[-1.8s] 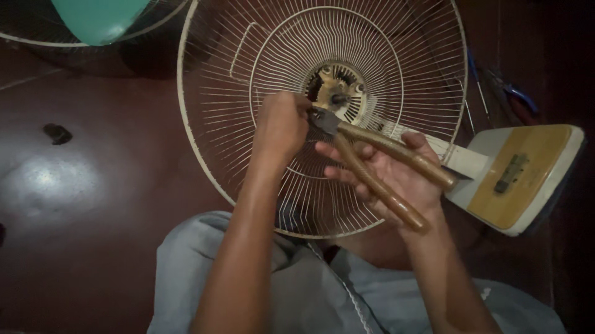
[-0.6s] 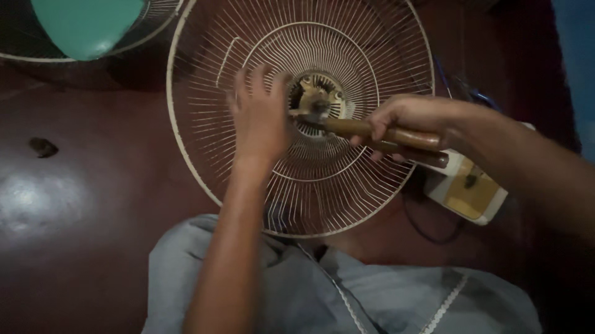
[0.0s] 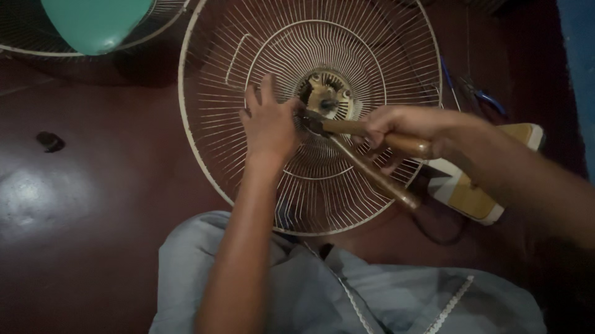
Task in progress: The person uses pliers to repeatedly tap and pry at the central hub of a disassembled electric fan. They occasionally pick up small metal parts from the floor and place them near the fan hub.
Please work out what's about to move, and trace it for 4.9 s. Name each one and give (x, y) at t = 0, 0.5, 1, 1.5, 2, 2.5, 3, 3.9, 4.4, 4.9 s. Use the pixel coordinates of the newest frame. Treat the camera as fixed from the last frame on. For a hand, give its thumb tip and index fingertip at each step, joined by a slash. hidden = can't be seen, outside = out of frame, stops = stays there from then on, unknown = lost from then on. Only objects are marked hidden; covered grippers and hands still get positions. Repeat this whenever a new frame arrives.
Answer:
large pliers with brown handles: (355, 144) (352, 124) (353, 132) (351, 144) (352, 157) (358, 151) (350, 161) (351, 151) (352, 148) (357, 149)
left hand: (295, 135)/(300, 107) (328, 124)/(332, 98) (336, 122)/(333, 104) (332, 128)/(323, 94) (297, 126)/(315, 96) (283, 118)/(295, 97) (285, 118)/(297, 102) (284, 117)/(296, 101) (285, 116)/(296, 102) (289, 116)/(303, 105)
right hand: (376, 144)/(360, 144) (372, 84)/(340, 108) (359, 108)/(335, 125) (338, 127)/(336, 136) (330, 169)/(337, 127) (354, 199)/(334, 132) (365, 193)/(346, 143) (375, 149)/(349, 148) (372, 149)/(359, 155) (375, 150)/(362, 155)

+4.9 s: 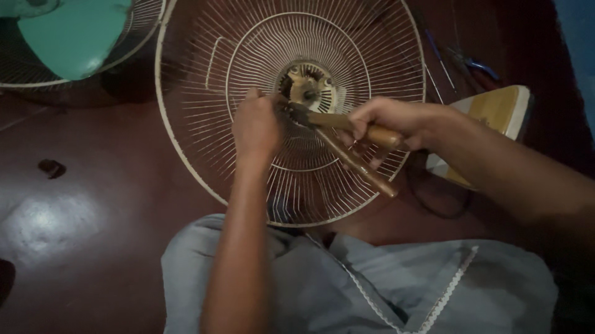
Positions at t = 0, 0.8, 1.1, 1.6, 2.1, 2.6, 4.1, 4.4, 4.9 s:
large pliers with brown handles: (341, 137) (342, 129) (336, 125) (338, 137) (334, 154) (339, 143) (335, 138) (345, 115) (368, 125)
left hand: (271, 112)/(285, 99) (269, 117)/(281, 102) (274, 119)/(283, 99) (274, 119)/(285, 100) (272, 117)/(284, 100) (273, 118)/(283, 98) (282, 124)/(283, 87) (343, 127)/(334, 71) (368, 126)/(361, 85)
right hand: (359, 136)/(348, 142) (358, 121)/(347, 132) (328, 115)/(332, 121) (328, 166)/(326, 130) (358, 173)/(337, 165) (349, 142)/(338, 147) (343, 122)/(345, 143) (331, 94)/(334, 113) (367, 104)/(361, 125)

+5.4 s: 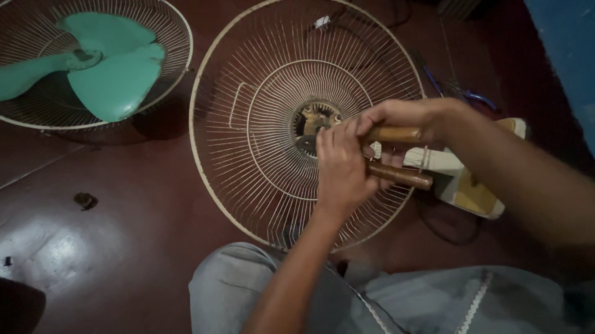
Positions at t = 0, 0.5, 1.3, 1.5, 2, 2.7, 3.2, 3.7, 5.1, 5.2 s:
large pliers with brown handles: (369, 153) (371, 151) (355, 132) (348, 130) (347, 129) (340, 137) (335, 115) (353, 130) (339, 123) (339, 124)
left hand: (390, 165)/(354, 118) (387, 169)/(354, 109) (362, 143)/(337, 104) (359, 146)/(336, 107) (364, 141)/(338, 112) (341, 178)/(354, 159) (331, 160)/(349, 104) (373, 131)/(349, 106) (377, 141)/(336, 92) (377, 144)/(330, 94)
right hand: (366, 129)/(363, 148) (366, 126)/(379, 151) (422, 97)/(394, 67) (386, 157)/(390, 89) (364, 139)/(387, 130) (363, 159)/(376, 141) (377, 118)/(379, 72) (352, 129)/(386, 91) (319, 136)/(363, 71) (324, 148)/(354, 79)

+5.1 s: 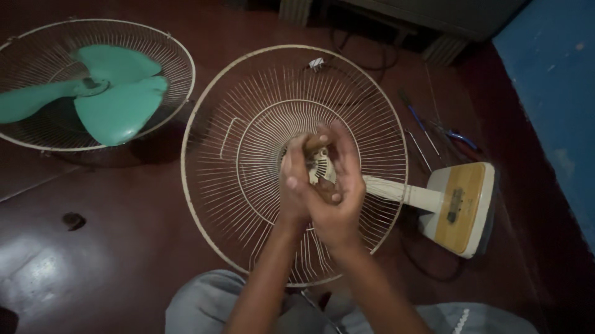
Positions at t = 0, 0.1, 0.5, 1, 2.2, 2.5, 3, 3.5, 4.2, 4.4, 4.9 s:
large pliers with brown handles: (314, 165) (314, 166) (315, 167) (326, 175) (319, 156) (313, 168) (312, 179) (317, 162) (321, 157) (316, 162) (311, 178)
left hand: (349, 182)/(314, 135) (350, 185)/(308, 137) (342, 174)/(307, 148) (332, 204)/(336, 157) (339, 175)/(331, 136) (326, 186)/(320, 154) (312, 203)/(322, 178) (329, 179)/(328, 142) (342, 170)/(322, 134) (335, 188)/(324, 135) (314, 204)/(313, 188)
right hand: (293, 178)/(334, 122) (297, 189)/(327, 128) (328, 189)/(307, 154) (351, 199)/(311, 184) (312, 158)/(332, 125) (317, 195)/(308, 151) (331, 218)/(303, 183) (281, 172)/(348, 118) (325, 149)/(347, 132) (323, 160)/(342, 142) (320, 202)/(320, 187)

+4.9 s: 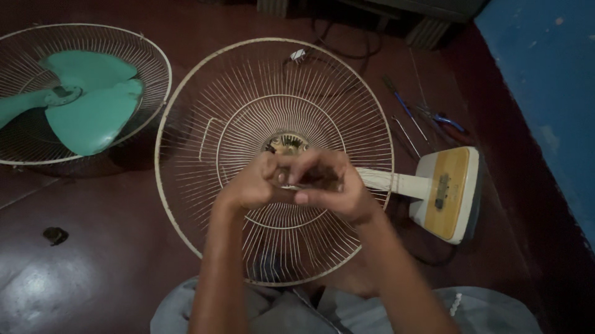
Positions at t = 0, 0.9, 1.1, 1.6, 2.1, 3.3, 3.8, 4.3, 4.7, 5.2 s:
large pliers with brown handles: (293, 176) (302, 166) (308, 160) (297, 154) (300, 174) (315, 168) (304, 159) (297, 176) (309, 164) (311, 153)
left hand: (300, 203)/(298, 186) (318, 184)/(309, 143) (319, 180)/(307, 138) (322, 165)/(298, 126) (311, 187)/(309, 162) (339, 196)/(321, 142) (318, 165)/(300, 135) (314, 204)/(318, 173) (334, 184)/(315, 136) (327, 157)/(301, 128)
right hand: (300, 202)/(300, 186) (322, 131)/(318, 118) (293, 184)/(350, 119) (294, 160)/(306, 119) (303, 206)/(284, 177) (342, 128)/(339, 114) (302, 154)/(325, 120) (312, 180)/(308, 171) (341, 127)/(339, 102) (303, 145)/(328, 112)

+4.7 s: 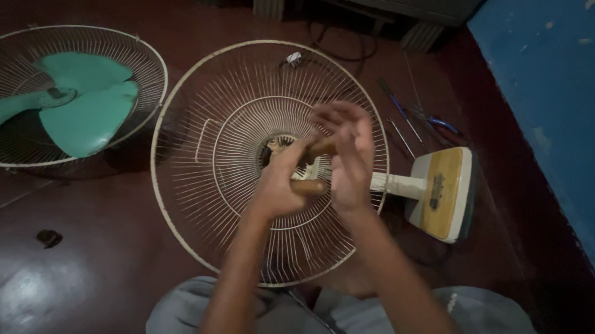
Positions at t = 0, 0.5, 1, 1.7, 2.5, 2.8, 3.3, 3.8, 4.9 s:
large pliers with brown handles: (306, 167) (307, 155) (289, 167) (311, 169) (286, 173) (299, 173) (311, 164) (293, 158) (315, 165)
left hand: (331, 187)/(312, 138) (323, 159)/(298, 130) (316, 185)/(309, 157) (328, 186)/(316, 143) (305, 197)/(311, 166) (316, 191)/(312, 155) (333, 176)/(312, 137) (321, 186)/(303, 136) (341, 170)/(318, 145)
right hand: (338, 130)/(336, 104) (300, 148)/(325, 115) (308, 177)/(298, 156) (352, 147)/(352, 116) (301, 195)/(285, 178) (319, 142)/(306, 134) (304, 180)/(359, 122) (308, 168)/(298, 126) (337, 185)/(347, 143)

